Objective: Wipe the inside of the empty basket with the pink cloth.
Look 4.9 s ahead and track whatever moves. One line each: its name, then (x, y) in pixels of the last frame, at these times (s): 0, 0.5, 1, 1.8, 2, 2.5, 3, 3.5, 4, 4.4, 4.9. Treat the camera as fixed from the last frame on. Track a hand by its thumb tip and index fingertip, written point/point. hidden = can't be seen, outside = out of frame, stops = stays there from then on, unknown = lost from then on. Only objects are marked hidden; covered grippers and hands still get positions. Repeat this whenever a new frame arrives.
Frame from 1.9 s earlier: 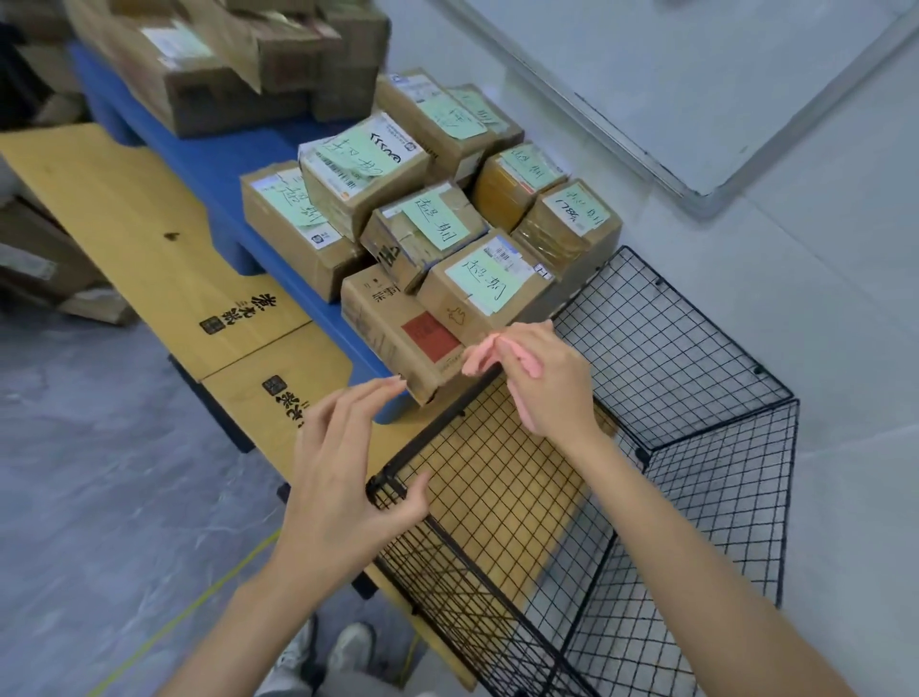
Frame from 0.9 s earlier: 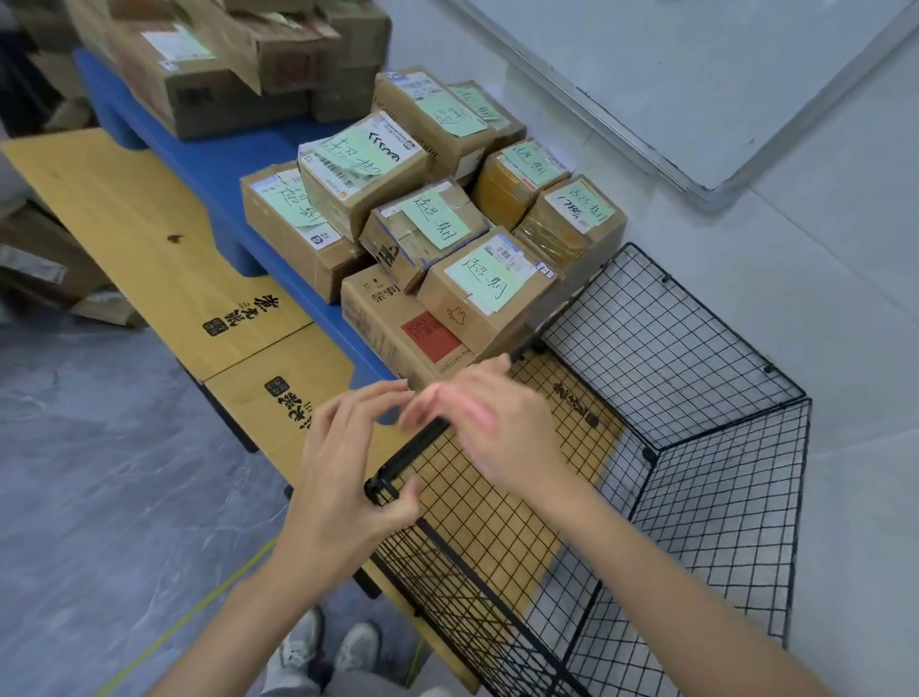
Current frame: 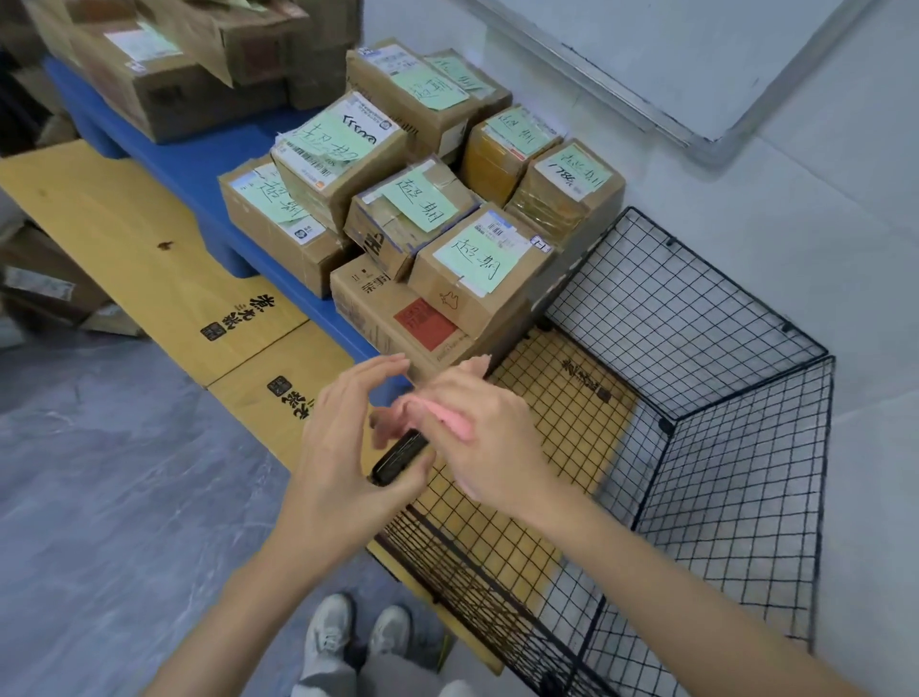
pink cloth: (437, 417) (430, 426) (431, 422) (537, 315) (528, 330) (530, 332) (570, 295) (571, 293) (570, 294) (568, 296) (589, 273)
left hand: (431, 451)/(411, 362) (458, 475)/(437, 366) (418, 456)/(407, 374) (501, 386)/(498, 318) (521, 396)/(520, 331) (529, 414)/(531, 336) (549, 366)/(547, 319) (541, 375)/(542, 317) (537, 377)/(543, 319) (538, 377)/(542, 321) (548, 370)/(549, 313)
right hand: (409, 401)/(397, 412) (406, 410)/(395, 415) (412, 412)/(391, 423) (526, 296)/(517, 300) (520, 314)/(508, 307) (526, 319)/(520, 321) (564, 278)/(552, 278) (566, 276)/(550, 286) (567, 270)/(553, 284) (567, 271)/(557, 289) (592, 242)/(579, 251)

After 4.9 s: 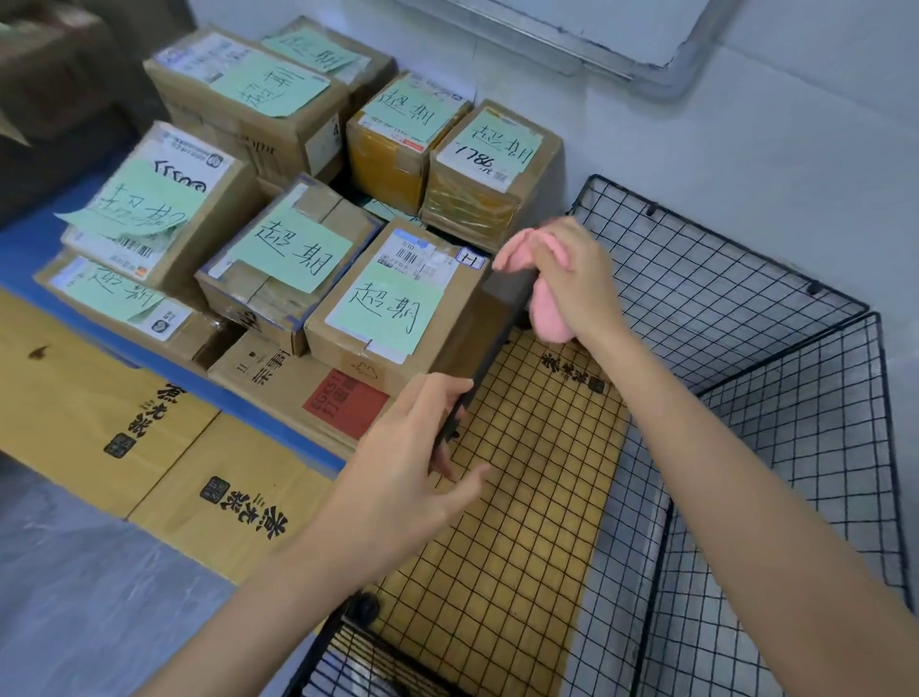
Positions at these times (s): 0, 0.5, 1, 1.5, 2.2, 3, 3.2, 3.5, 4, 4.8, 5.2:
pink cloth: (540, 280) (537, 284) (567, 230) (567, 234) (543, 286) (565, 268) (579, 226) (560, 286) (580, 269) (566, 280) (522, 390)
left hand: (500, 466)/(486, 382) (531, 378)/(520, 319) (531, 373)/(528, 319) (530, 380)/(529, 321) (531, 420)/(531, 359) (533, 423)/(532, 356) (537, 423)/(537, 352) (527, 418)/(531, 354) (526, 421)/(525, 352) (523, 416)/(521, 353) (526, 414)/(512, 360)
right hand: (534, 240)/(521, 254) (528, 260)/(513, 276) (564, 194)/(551, 208) (564, 194)/(548, 215) (550, 268)/(534, 261) (575, 231)/(547, 248) (590, 195)/(564, 210) (561, 251)/(544, 256) (561, 224)/(542, 244) (561, 238)/(546, 252) (512, 347)/(495, 334)

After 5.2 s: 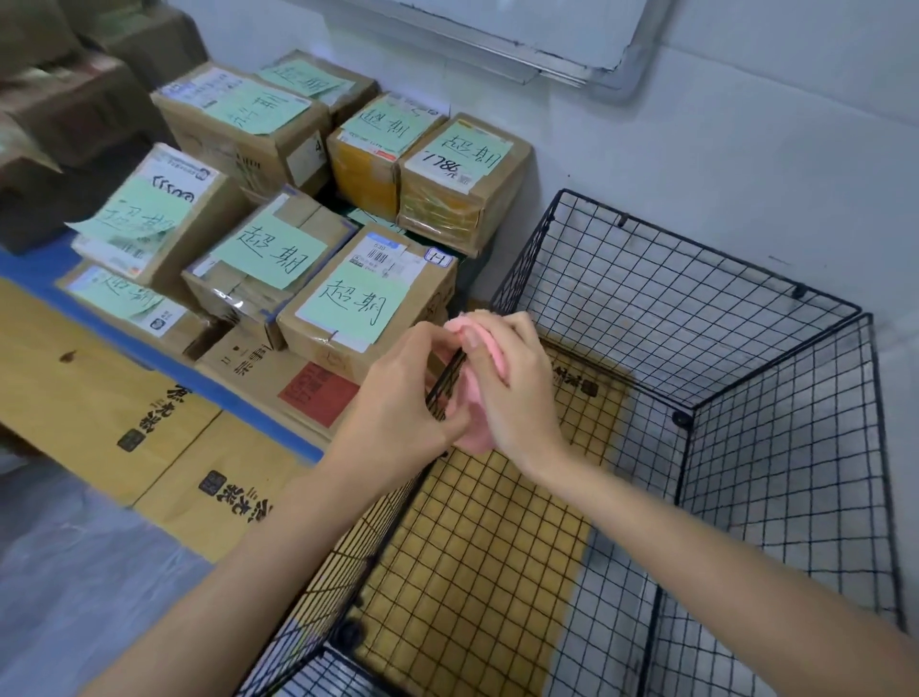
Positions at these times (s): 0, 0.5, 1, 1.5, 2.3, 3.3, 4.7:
pink cloth: (477, 377) (490, 326) (473, 408) (527, 272) (543, 278) (527, 294) (503, 348)
left hand: (476, 398)/(463, 346) (474, 378)/(467, 320) (524, 327)/(516, 255) (532, 327)/(521, 263) (534, 332)/(529, 265) (532, 334)/(533, 266) (513, 330)/(525, 265)
right hand: (466, 335)/(451, 323) (490, 302)/(488, 279) (488, 355)/(490, 349) (534, 257)/(535, 242) (568, 269)/(559, 252) (531, 284)/(530, 275) (513, 334)/(505, 328)

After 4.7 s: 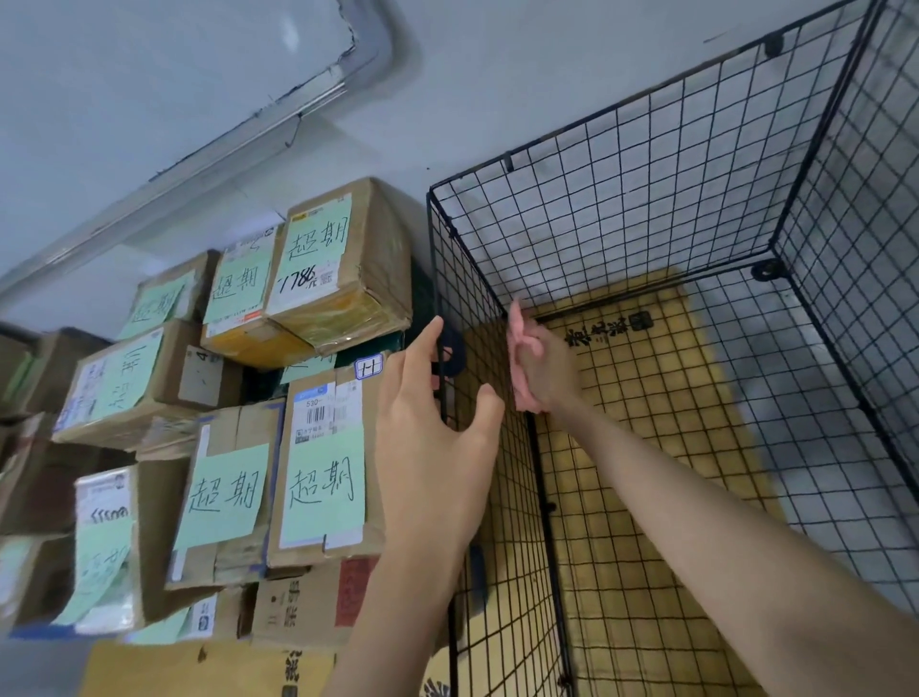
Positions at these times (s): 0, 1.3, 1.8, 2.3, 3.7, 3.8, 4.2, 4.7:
pink cloth: (521, 359) (471, 354) (540, 429) (499, 424) (560, 586) (563, 587) (516, 667) (575, 673)
left hand: (486, 386)/(441, 311) (483, 437)/(439, 372) (487, 485)/(443, 405) (483, 479)/(438, 406) outside/(440, 626) outside/(444, 624) outside/(441, 630) outside/(439, 627)
right hand: (519, 340)/(508, 338) (454, 356)/(452, 335) (521, 412)/(515, 404) (473, 417)/(469, 413) (530, 568)/(536, 534) (536, 570)/(538, 536) (486, 670)/(477, 612) (540, 634)/(537, 605)

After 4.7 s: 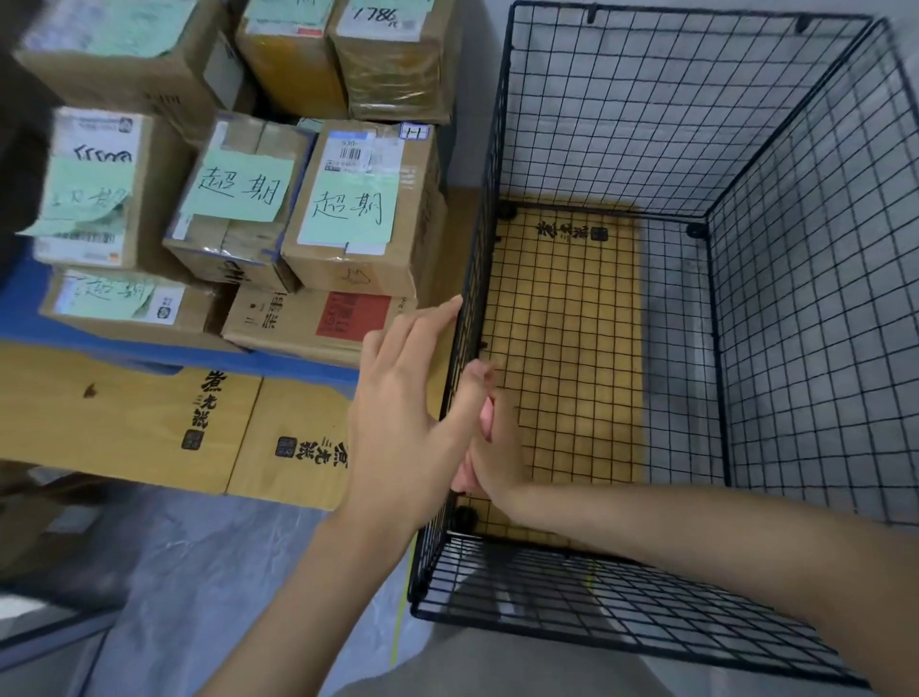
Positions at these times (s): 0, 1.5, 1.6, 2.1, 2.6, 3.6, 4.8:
pink cloth: (478, 435) (503, 245) (508, 218) (537, 199) (587, 35) (566, 10) outside
left hand: (472, 356)/(460, 298) (487, 366)/(470, 299) (491, 359)/(472, 297) (533, 144)/(517, 85) (531, 130)/(508, 45) (521, 136)/(509, 42) (537, 141)/(511, 37)
right hand: (462, 406)/(464, 390) (505, 220)/(514, 195) (509, 190)/(521, 166) (534, 167)/(530, 166) (583, 14)/outside (568, 26)/outside outside/(536, 5)

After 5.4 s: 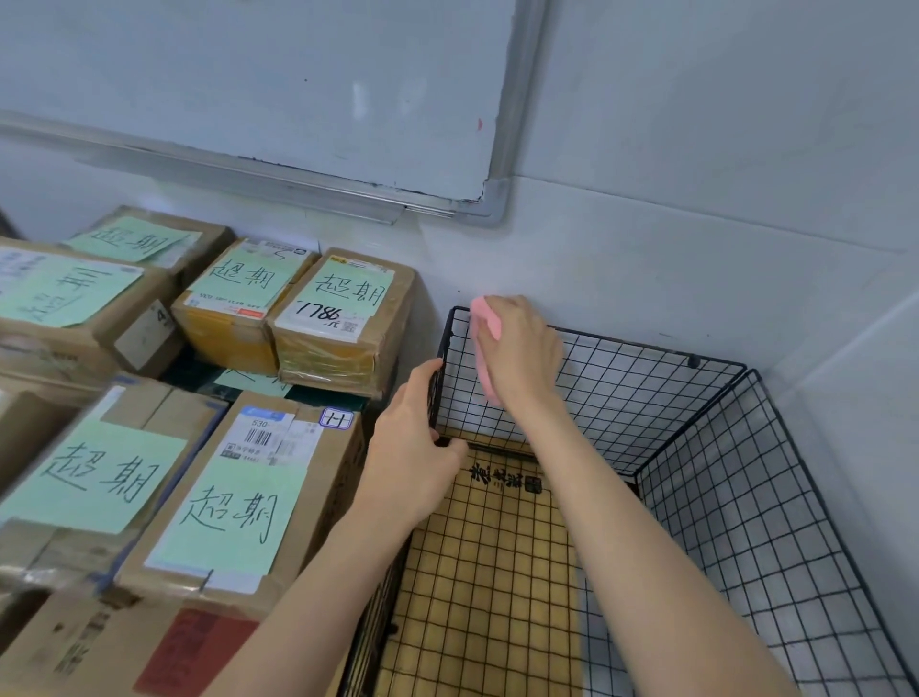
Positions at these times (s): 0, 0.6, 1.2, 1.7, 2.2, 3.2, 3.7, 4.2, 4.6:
pink cloth: (484, 342) (587, 349) (558, 344) (561, 355) (594, 367) (609, 378) (621, 380) (613, 382) (517, 377)
right hand: (484, 316)/(482, 306) (609, 334)/(620, 307) (549, 331)/(557, 308) (557, 338)/(575, 308) (605, 347)/(607, 319) (633, 345)/(629, 329) (633, 345)/(625, 327) (625, 354)/(619, 326) (537, 338)/(527, 318)

